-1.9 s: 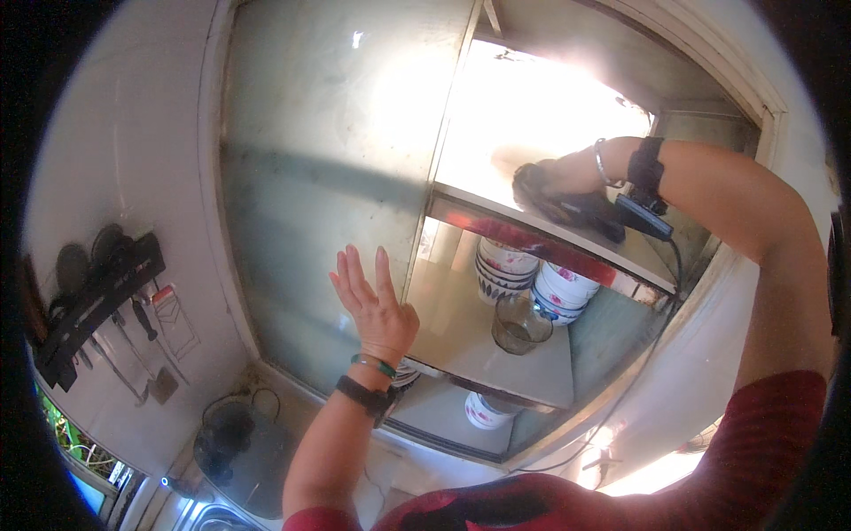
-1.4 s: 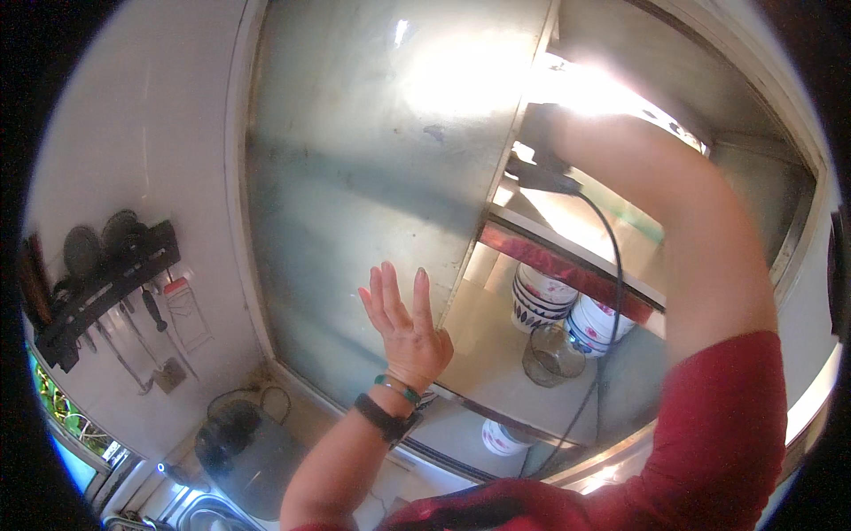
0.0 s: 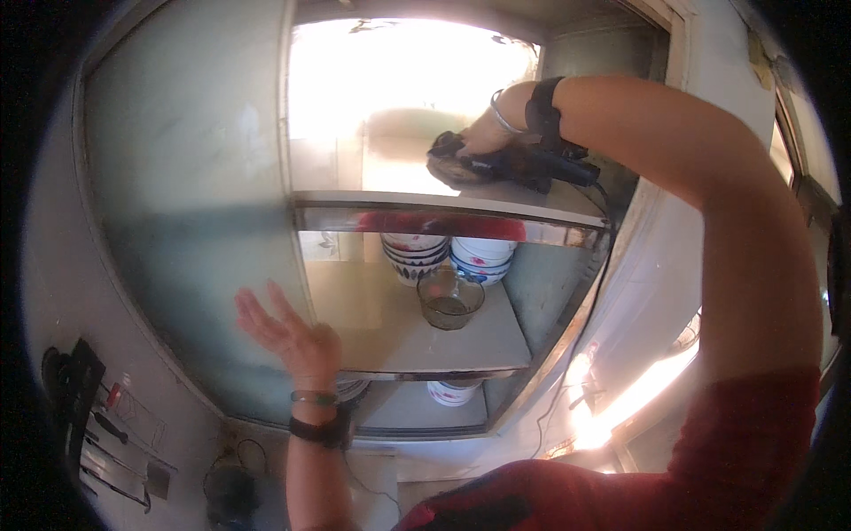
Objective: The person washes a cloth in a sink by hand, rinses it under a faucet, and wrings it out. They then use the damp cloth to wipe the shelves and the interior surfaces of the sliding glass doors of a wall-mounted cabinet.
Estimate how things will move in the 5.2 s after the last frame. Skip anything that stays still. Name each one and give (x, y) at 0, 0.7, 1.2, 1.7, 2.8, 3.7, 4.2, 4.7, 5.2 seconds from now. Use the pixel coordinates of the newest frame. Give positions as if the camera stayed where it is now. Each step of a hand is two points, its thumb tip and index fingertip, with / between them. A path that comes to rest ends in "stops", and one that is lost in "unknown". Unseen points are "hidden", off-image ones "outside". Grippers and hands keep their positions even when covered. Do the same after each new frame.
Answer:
navy, tan and brown checked cloth: (481, 165) (532, 182) (540, 194) (503, 268) (519, 182) (380, 136) hidden hidden hidden
left hand: (302, 328)/(267, 280) (309, 316)/(274, 271) (305, 321)/(270, 271) (466, 284)/(457, 251) (334, 298)/(276, 262) (323, 319)/(292, 269) (331, 312)/(308, 263) (323, 314)/(301, 265) (322, 318)/(294, 264)
right hand: (465, 162)/(477, 157) (482, 174)/(505, 168) (574, 227)/(535, 155) (542, 230)/(508, 255) (487, 165)/(485, 173) (314, 135)/(325, 131) (328, 111)/(333, 104) (312, 118)/(315, 108) (287, 141)/(277, 128)

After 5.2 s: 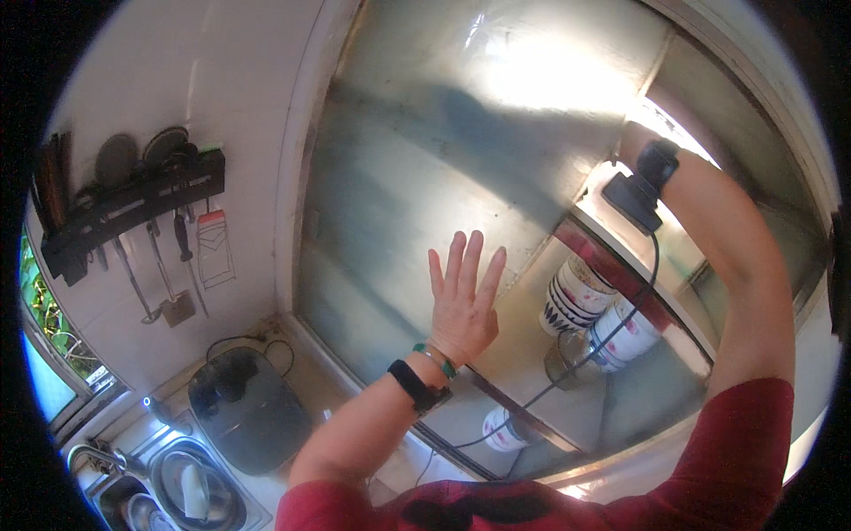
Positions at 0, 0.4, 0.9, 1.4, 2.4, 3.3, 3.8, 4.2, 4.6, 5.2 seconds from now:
navy, tan and brown checked cloth: hidden (618, 211) (652, 91) (597, 178) (466, 59) (349, 80) (509, 10) (415, 282) (514, 100) (419, 389)
left hand: (478, 306)/(501, 249) (483, 301)/(503, 244) (473, 301)/(490, 245) (469, 295)/(486, 241) (485, 300)/(506, 244) (492, 293)/(507, 247) (493, 332)/(480, 285) (373, 375)/(340, 340) (326, 424)/(298, 392) (291, 443)/(270, 413)
right hand: (548, 147)/(536, 128) (645, 231)/(605, 178) (669, 76)/(656, 83) (602, 145)/(600, 160) (483, 99)/(451, 53) (358, 93)/(338, 82) (547, 25)/outside (426, 303)/(406, 293) (541, 106)/(501, 80) (437, 386)/(413, 391)

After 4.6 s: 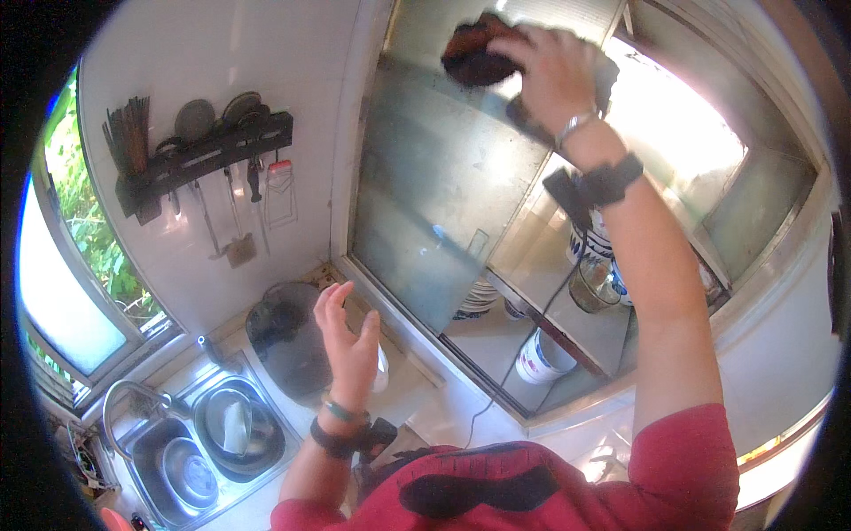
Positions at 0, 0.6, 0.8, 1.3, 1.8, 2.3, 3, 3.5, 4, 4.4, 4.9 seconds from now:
navy, tan and brown checked cloth: (512, 60) (454, 300) (520, 264) (534, 217) (528, 220) (485, 269) (576, 40) (545, 146) (574, 57) (533, 162) (559, 49)
left hand: (373, 317)/(351, 288) (341, 332)/(326, 303) (340, 340)/(328, 315) (338, 361)/(329, 337) (362, 360)/(354, 334) (380, 356)/(374, 334) (403, 362)/(399, 340) (399, 366)/(396, 344) (391, 373)/(385, 353) (409, 372)/(404, 350) (409, 372)/(404, 349)
right hand: (532, 63)/(501, 46) (470, 299)/(449, 301) (531, 275)/(537, 246) (542, 186)/(532, 184) (542, 173)/(528, 176) (500, 239)/(498, 245) (589, 6)/(632, 22) (555, 131)/(593, 114) (601, 15)/(601, 19) (554, 135)/(583, 115) (604, 5)/(615, 17)

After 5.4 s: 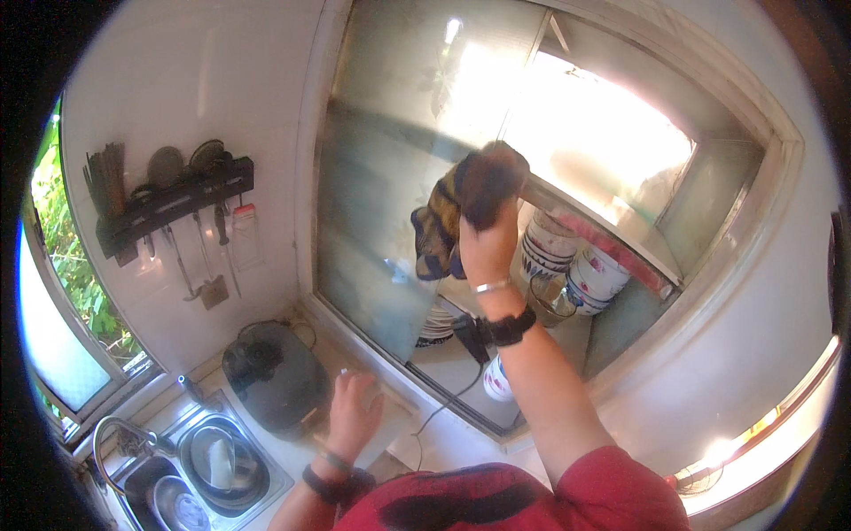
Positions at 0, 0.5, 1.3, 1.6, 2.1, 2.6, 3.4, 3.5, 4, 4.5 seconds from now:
navy, tan and brown checked cloth: (463, 207) (472, 234) (449, 248) (441, 250) (442, 335) (446, 193) (403, 276) (420, 221) (386, 365) (429, 348)
left hand: (378, 398)/(370, 379) (372, 406)/(364, 385) (370, 408)/(360, 387) (380, 409)/(371, 389) (372, 403)/(361, 382) (379, 402)/(369, 382) (322, 423)/(311, 404) (328, 420)/(316, 402) (311, 440)/(298, 423) (355, 422)/(346, 404)
right hand: (466, 210)/(491, 185) (499, 197)/(494, 193) (469, 222)/(470, 208) (462, 228)/(467, 218) (458, 329)/(455, 308) (457, 171)/(438, 149) (430, 259)/(410, 249) (436, 191)/(419, 168) (391, 352)/(383, 348) (458, 327)/(450, 320)

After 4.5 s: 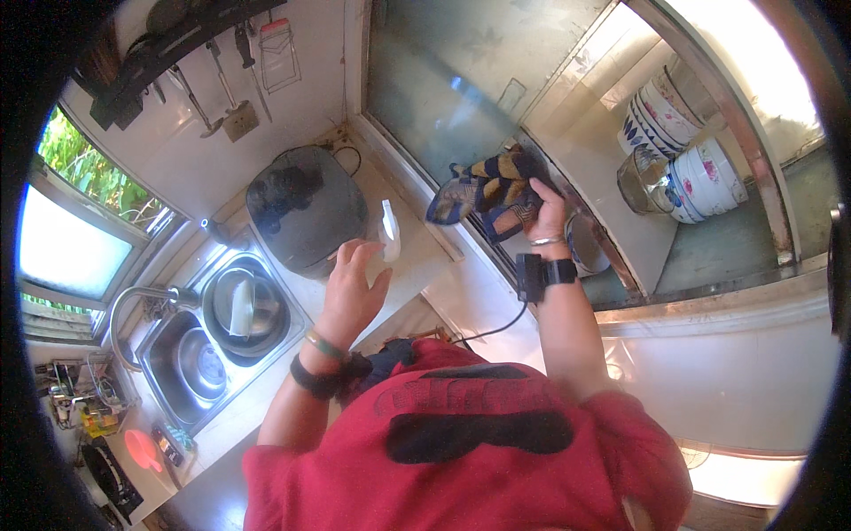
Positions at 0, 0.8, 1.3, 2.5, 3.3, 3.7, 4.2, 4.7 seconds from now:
navy, tan and brown checked cloth: (489, 192) (472, 197) (470, 188) (461, 183) (461, 222) (468, 158) (446, 236) (475, 244)
left hand: (383, 271)/(376, 248) (370, 291)/(361, 267) (398, 289)/(391, 265) (358, 308)/(345, 290) (363, 303)/(351, 285) (405, 290)/(398, 270) (390, 299)/(379, 277) (486, 259)/(469, 212)
right hand: (530, 176)/(522, 165) (479, 180)/(488, 178) (473, 182)/(489, 172) (465, 162)/(466, 157) (475, 191)/(466, 180) (482, 135)/(483, 131) (462, 230)/(460, 217) (547, 281)/(554, 249)

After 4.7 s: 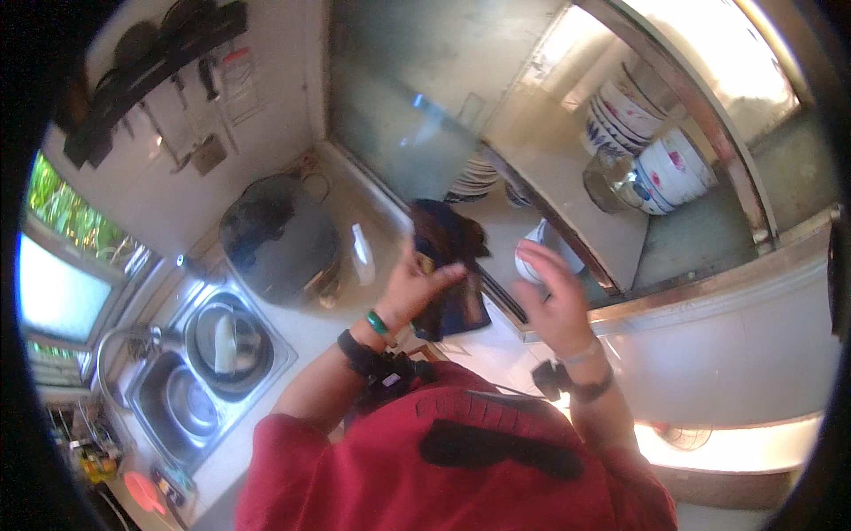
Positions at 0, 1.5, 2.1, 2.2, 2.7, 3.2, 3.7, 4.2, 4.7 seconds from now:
navy, tan and brown checked cloth: (448, 259) (590, 256) (598, 261) (590, 265) (545, 140) (549, 127) (547, 151) (491, 256) (491, 320)
left hand: (461, 272)/(440, 228) (577, 256)/(580, 232) (615, 284)/(610, 278) (597, 285)/(591, 277) (572, 97)/(558, 87) (567, 121)/(565, 117) (561, 148)/(564, 151) (521, 271)/(543, 269) (493, 317)/(494, 280)
right hand: (524, 289)/(528, 256) (679, 290)/(689, 278) (673, 297)/(684, 284) (672, 296)/(682, 282) (670, 295)/(678, 282) (661, 301)/(668, 286) (664, 298)/(669, 284) (669, 318)/(679, 305) (484, 333)/(512, 288)

